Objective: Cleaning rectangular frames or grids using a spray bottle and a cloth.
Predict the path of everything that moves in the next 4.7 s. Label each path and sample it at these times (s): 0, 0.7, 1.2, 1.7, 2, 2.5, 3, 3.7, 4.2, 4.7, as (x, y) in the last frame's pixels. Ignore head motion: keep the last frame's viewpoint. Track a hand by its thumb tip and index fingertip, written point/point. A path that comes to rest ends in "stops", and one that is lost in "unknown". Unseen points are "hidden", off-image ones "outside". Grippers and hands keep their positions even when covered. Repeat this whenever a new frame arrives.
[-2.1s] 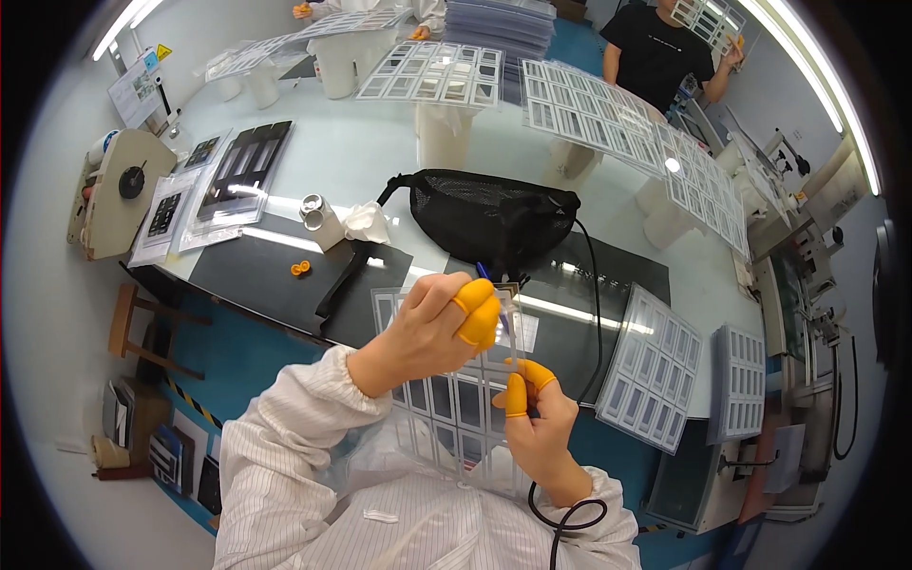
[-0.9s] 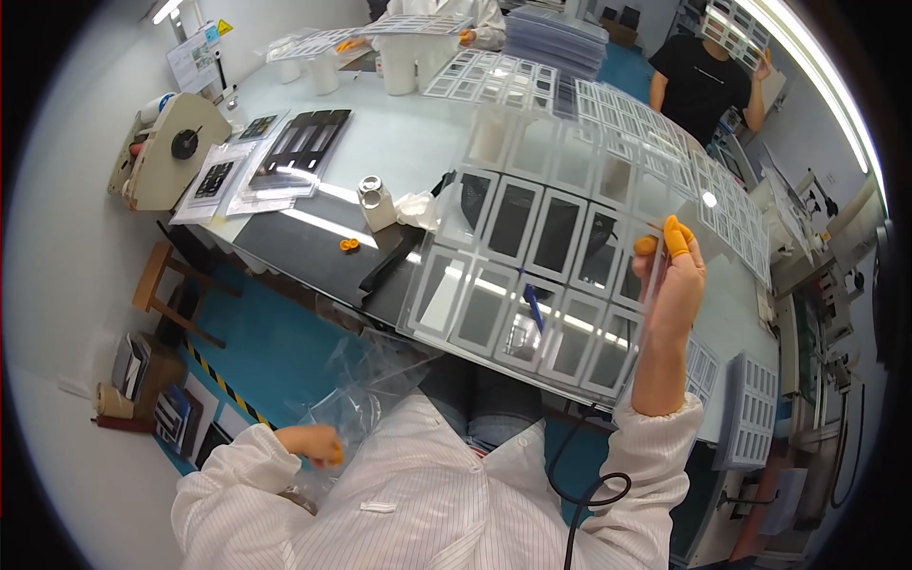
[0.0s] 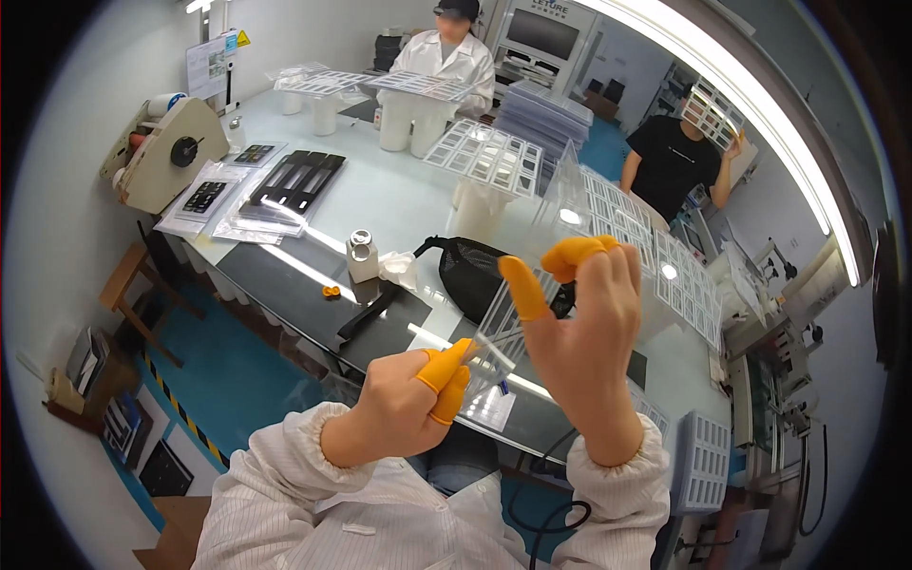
clear sheet with white frame grid: (539, 278) (499, 356) (498, 364) (509, 319) (643, 204) (705, 149) (695, 143) (718, 163) (685, 192) (667, 255)
clear protective film: hidden hidden (496, 365) (493, 314) (398, 393) (331, 429) (318, 432) (332, 425) hidden hidden
left hand: (465, 381)/(460, 367) (509, 258)/(514, 213) (526, 263)/(536, 246) (519, 323)/(490, 321) (347, 414)/(342, 422) (301, 458)/(287, 469) (317, 488)/(303, 487) (328, 476)/(327, 472) (433, 347)/(437, 327) (448, 367)/(449, 366)
right hand: (538, 273)/(570, 268) (594, 346)/(602, 348) (587, 363)/(597, 364) (632, 301)/(637, 305) (784, 232)/(781, 217) unknown

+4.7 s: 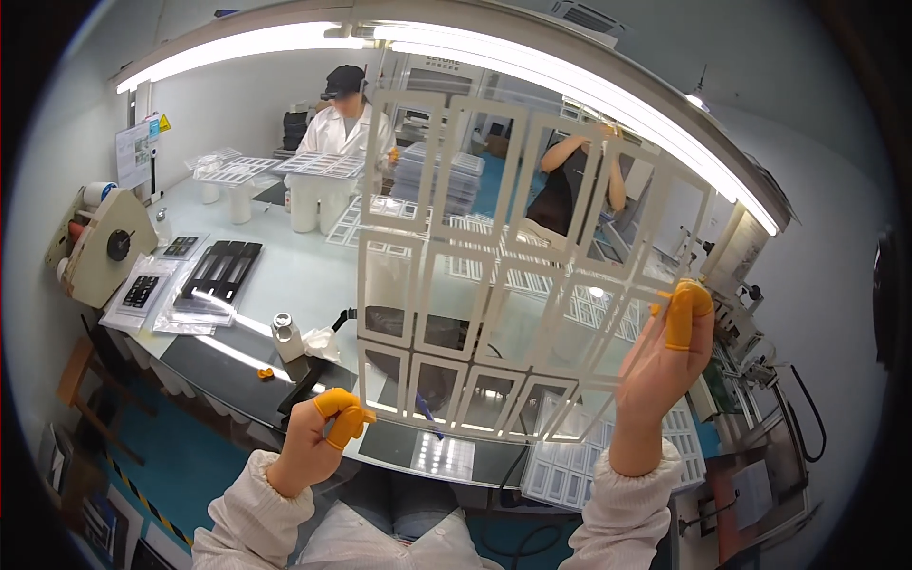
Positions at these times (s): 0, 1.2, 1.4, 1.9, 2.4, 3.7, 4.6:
clear sheet with white frame grid: (513, 278) (492, 318) (482, 323) (522, 283) (493, 270) (387, 228) (387, 228)
clear sheet with white frame grid: (567, 456) (567, 456) (567, 456) (567, 456) (567, 456) (567, 456) (565, 427)
left hand: (361, 414)/(363, 413) (368, 420)/(369, 418) (368, 422)/(370, 422) (423, 426)/(407, 415) (448, 383)/(427, 391) (368, 249)/(371, 263) (369, 251)/(363, 266)
right hand: (689, 306)/(684, 289) (655, 361)/(663, 349) (645, 375)/(651, 356) (645, 311)/(653, 301) (568, 298)/(579, 295) (552, 480)/(561, 467) (527, 497)/(544, 477)

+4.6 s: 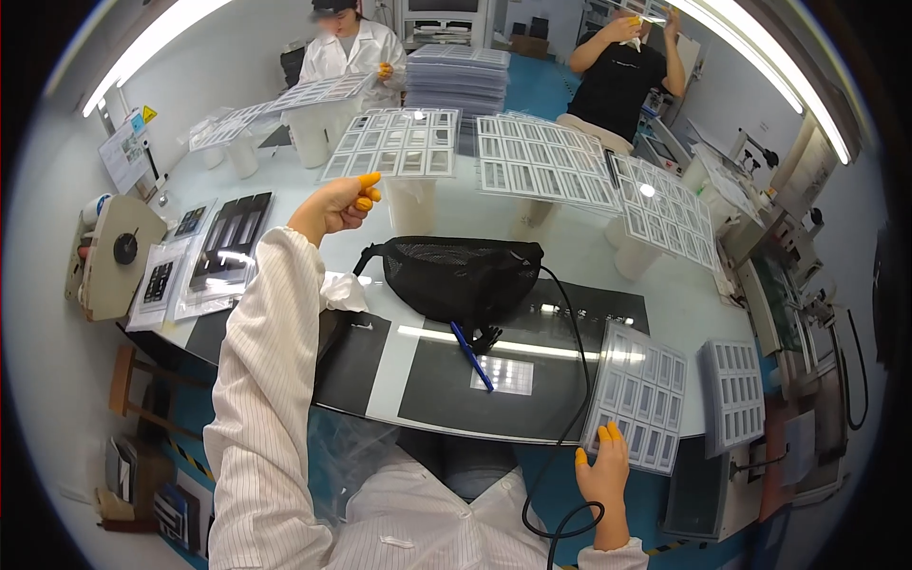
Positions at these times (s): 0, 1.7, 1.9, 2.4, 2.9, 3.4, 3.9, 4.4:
clear sheet with white frame grid: (637, 396) (461, 416) (405, 461) (407, 460) (408, 447) (388, 465) (447, 361) (452, 355)
clear protective film: hidden hidden hidden (411, 453) (398, 440) (360, 499) (313, 483) (315, 530)
left hand: (379, 176)/(374, 196) (411, 345)/(406, 311) (451, 357)/(452, 326) (448, 357)/(441, 340) (423, 449)/(415, 443) (385, 538)/(371, 542) (329, 511)/(319, 511) (339, 439)/(351, 437)
right hand: (585, 455)/(606, 431) (517, 399)/(512, 375) (488, 430)/(483, 403) (487, 436)/(482, 412) (476, 427)/(470, 411) (458, 407)/(453, 403) (559, 300)/(545, 296) (590, 294)/(578, 298)

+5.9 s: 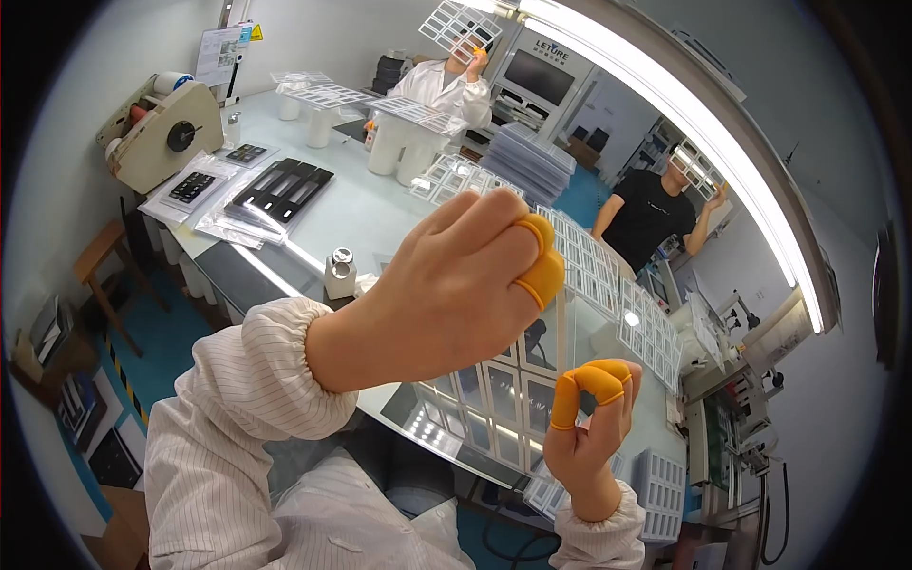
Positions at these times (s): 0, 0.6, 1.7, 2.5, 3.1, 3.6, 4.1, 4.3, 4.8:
clear sheet with white frame grid: (492, 370) (522, 339) (691, 199) (701, 233) (702, 249) (683, 291) (650, 333) (633, 346) (621, 349)
clear protective film: (492, 370) (510, 329) (299, 433) (335, 460) hidden hidden hidden hidden hidden
left hand: (529, 292)/(547, 265) (507, 365)/(486, 365) (267, 447)/(257, 455) (364, 397)/(368, 386) (510, 307)/(512, 289) (488, 390)/(489, 382) (456, 398)/(456, 394) stops
right hand: (570, 381)/(581, 380) (640, 329)/(643, 328) (849, 270)/(852, 245) (841, 283)/(845, 257) (827, 312)/(819, 306) (793, 371)/(793, 358) (762, 420)/(766, 403) (752, 433)/(757, 416) (741, 435)/(749, 417)

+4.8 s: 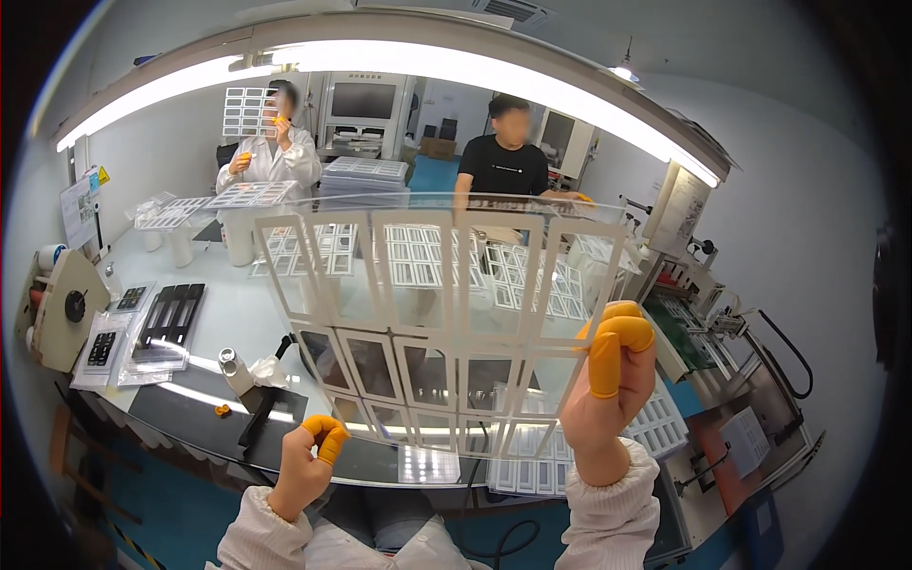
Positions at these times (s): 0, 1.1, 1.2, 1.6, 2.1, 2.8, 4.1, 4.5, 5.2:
clear sheet with white frame grid: (435, 328) (479, 261) (467, 267) (394, 284) (512, 272) (543, 288) stops
clear sheet with white frame grid: (530, 456) (530, 456) (530, 456) (530, 456) (530, 456) (530, 456) (530, 456) (560, 427) (424, 431)
left hand: (341, 436)/(341, 433) (405, 426)/(384, 417) (424, 415)/(401, 411) (395, 369)/(387, 374) (495, 298)/(500, 316) (538, 310)/(549, 322) (531, 317)/(534, 336) (524, 374)/(515, 399) (355, 435)/(371, 435)
right hand: (606, 350)/(610, 326) (621, 266)/(615, 257) (592, 256)/(587, 255) (527, 297)/(530, 290) (525, 454)/(526, 447) (526, 473)/(525, 466) (494, 498)/(512, 468) (546, 469)/(559, 456) (489, 399)/(497, 378)

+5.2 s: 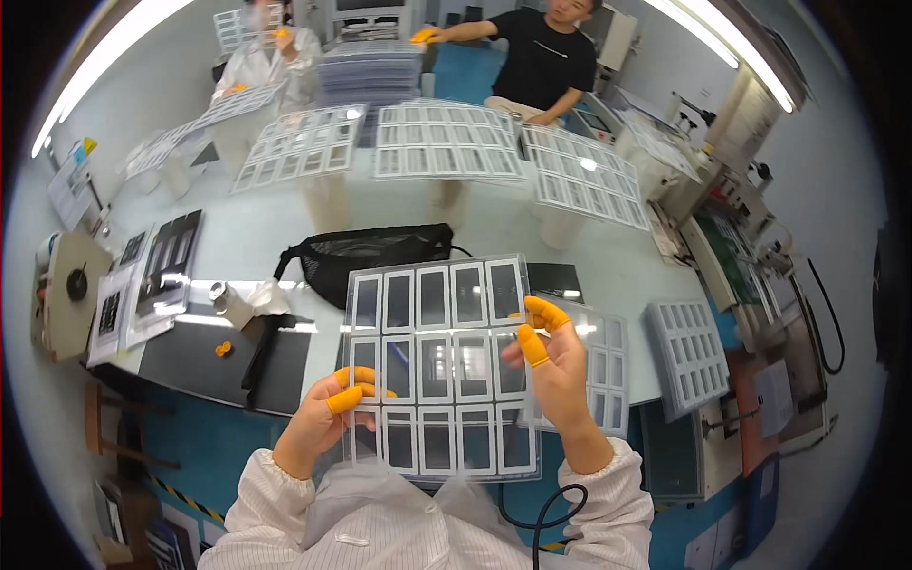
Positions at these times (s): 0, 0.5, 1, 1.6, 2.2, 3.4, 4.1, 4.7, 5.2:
clear sheet with white frame grid: (442, 368) (352, 411) (354, 442) (355, 446) (327, 364) (327, 263) (333, 357) (360, 326) (461, 126)
clear protective film: hidden hidden (311, 444) (330, 443) (282, 488) hidden hidden hidden hidden
clear protective film: hidden hidden hidden hidden hidden hidden (202, 429) (206, 377) (329, 402)
left hand: (355, 383)/(375, 378) (302, 357)/(284, 324) (330, 368)/(316, 345) (352, 459)/(339, 457) (289, 515)/(279, 520) (278, 413)/(258, 401) (170, 311)/(128, 281) (215, 336)/(181, 328) (283, 445)/(275, 458)
right hand: (524, 337)/(535, 304) (378, 378)/(370, 361) (374, 408)/(370, 390) (374, 401)/(373, 392) (374, 313)/(363, 308) (264, 285)/(294, 257) (317, 359)/(315, 351) (348, 340)/(353, 333) (657, 62)/(640, 45)

